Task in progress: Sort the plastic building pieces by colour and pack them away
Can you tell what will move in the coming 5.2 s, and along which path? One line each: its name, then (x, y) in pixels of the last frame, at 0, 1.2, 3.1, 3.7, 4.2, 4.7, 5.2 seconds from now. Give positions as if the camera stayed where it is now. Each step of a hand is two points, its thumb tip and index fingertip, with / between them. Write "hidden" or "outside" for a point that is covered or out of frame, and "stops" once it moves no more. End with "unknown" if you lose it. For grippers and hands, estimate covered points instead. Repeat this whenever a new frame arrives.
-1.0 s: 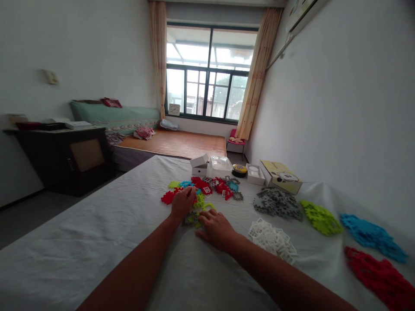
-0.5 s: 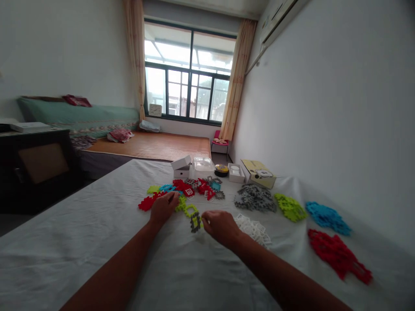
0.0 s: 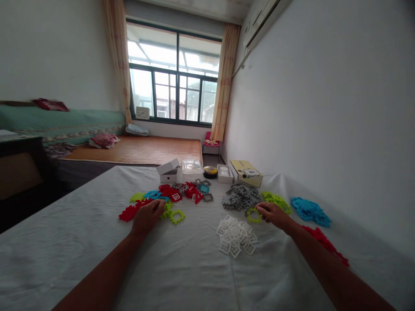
blue square frame piece: hidden hidden hidden (139, 209) (150, 233) stops
heap of mixed-colour building pieces: (176, 195) (176, 195) (168, 217) (168, 220) (175, 226) stops
left hand: (164, 203)/(164, 208) (168, 206)/(169, 209) (139, 196)/(144, 200) (140, 199)/(143, 199) (159, 202)/(164, 205) stops

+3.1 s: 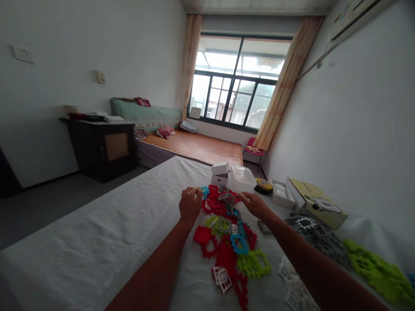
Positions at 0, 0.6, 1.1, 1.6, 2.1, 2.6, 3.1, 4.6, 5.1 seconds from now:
blue square frame piece: (239, 244) (239, 244) (239, 244) (239, 244) (239, 244) (256, 269) (252, 250) (361, 240) hidden
blue square frame piece: hidden (204, 205) (215, 236) stops
heap of mixed-colour building pieces: (222, 220) (220, 223) (226, 232) (228, 236) (230, 233) (244, 249) (239, 236) (264, 250) (264, 250)
left hand: (201, 190)/(202, 195) (199, 192)/(200, 192) (216, 202)/(218, 205) (216, 202)/(219, 206) (217, 203)/(218, 206) outside/(267, 288) (260, 252)/(261, 251) (251, 239)/(252, 238) (221, 211)/(224, 209)
right hand: (237, 196)/(234, 200) (209, 203)/(208, 198) (243, 199)/(240, 200) (275, 247)/(271, 233) (316, 291)/(309, 278) (276, 292)/(265, 262) (271, 257)/(264, 242) (389, 259)/(381, 250) outside

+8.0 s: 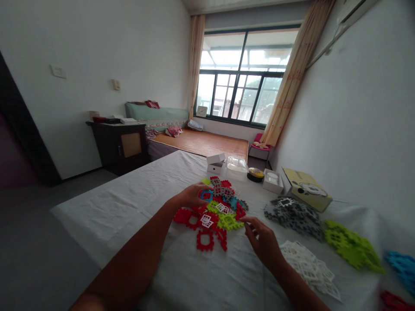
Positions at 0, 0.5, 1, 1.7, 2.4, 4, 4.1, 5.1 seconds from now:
blue square frame piece: (207, 196) (246, 221) (281, 228) hidden hidden hidden hidden hidden
blue square frame piece: (190, 196) (190, 196) (196, 191) (204, 185) (244, 217) hidden hidden hidden
red triangle piece: (222, 238) (222, 238) (222, 238) (222, 238) (222, 238) (222, 238) (222, 238) (239, 225)
left hand: (208, 206)/(215, 193) (223, 208)/(228, 199) unknown
right hand: (246, 227)/(241, 223) (251, 222)/(250, 218) (288, 227)/(285, 226) outside (250, 218)/(246, 217) outside (360, 226)/(357, 217) (246, 225)/(244, 226)

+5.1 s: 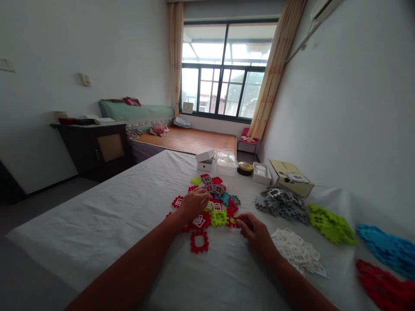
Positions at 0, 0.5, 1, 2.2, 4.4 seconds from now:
red triangle piece: (232, 222) (313, 233) hidden hidden hidden
left hand: (209, 200)/(213, 201) (213, 207)/(214, 209) (212, 205)/(216, 206) (211, 209)/(213, 210) (194, 186)/(194, 183)
right hand: (239, 221)/(237, 222) (328, 240)/(327, 236) outside (232, 224)/(226, 222) unknown

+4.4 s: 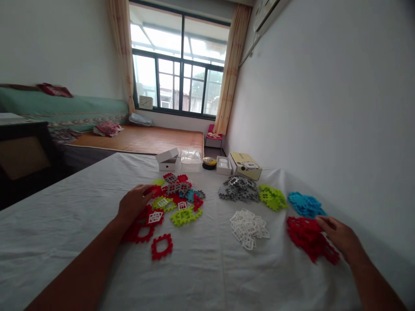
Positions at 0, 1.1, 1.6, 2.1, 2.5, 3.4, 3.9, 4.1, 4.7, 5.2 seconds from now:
red square frame piece: hidden (232, 213) (292, 224) hidden hidden hidden hidden hidden hidden hidden
red toothed square piece: hidden hidden hidden hidden hidden (157, 203) (194, 227) (206, 221) (301, 224) hidden
left hand: (153, 191)/(154, 188) (187, 219)/(192, 218) (177, 206)/(183, 205) (153, 195)/(158, 194) (161, 210)/(165, 199) (157, 207)/(164, 200) (188, 236)/(197, 221) (189, 231)/(196, 216) (172, 200)/(175, 197) (143, 218)/(143, 205)

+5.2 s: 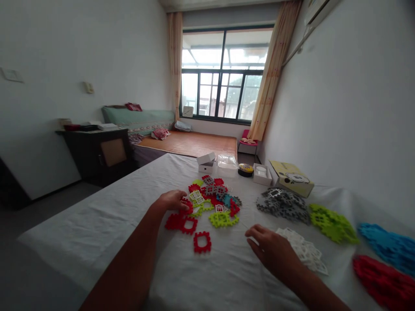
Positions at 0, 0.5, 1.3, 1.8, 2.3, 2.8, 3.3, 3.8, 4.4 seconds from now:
red window frame piece: (185, 206) (203, 203) (267, 223) (294, 217) hidden hidden hidden hidden hidden
white window insert: (185, 204) (200, 202) (256, 225) (229, 226) stops
red square frame piece: (189, 225) (189, 225) hidden hidden hidden hidden (201, 216) (236, 216) outside
left hand: (187, 209)/(187, 198) (205, 195)/(205, 195) (227, 216)/(229, 216) (223, 217)/(226, 218) (238, 241)/(247, 235) (216, 209)/(217, 212) (200, 222)/(210, 210) (232, 229)/(236, 231) (220, 210)/(226, 214)
right hand: (251, 240)/(247, 241) (245, 240)/(240, 242) (264, 229)/(263, 228) (300, 226)/(296, 221) unknown

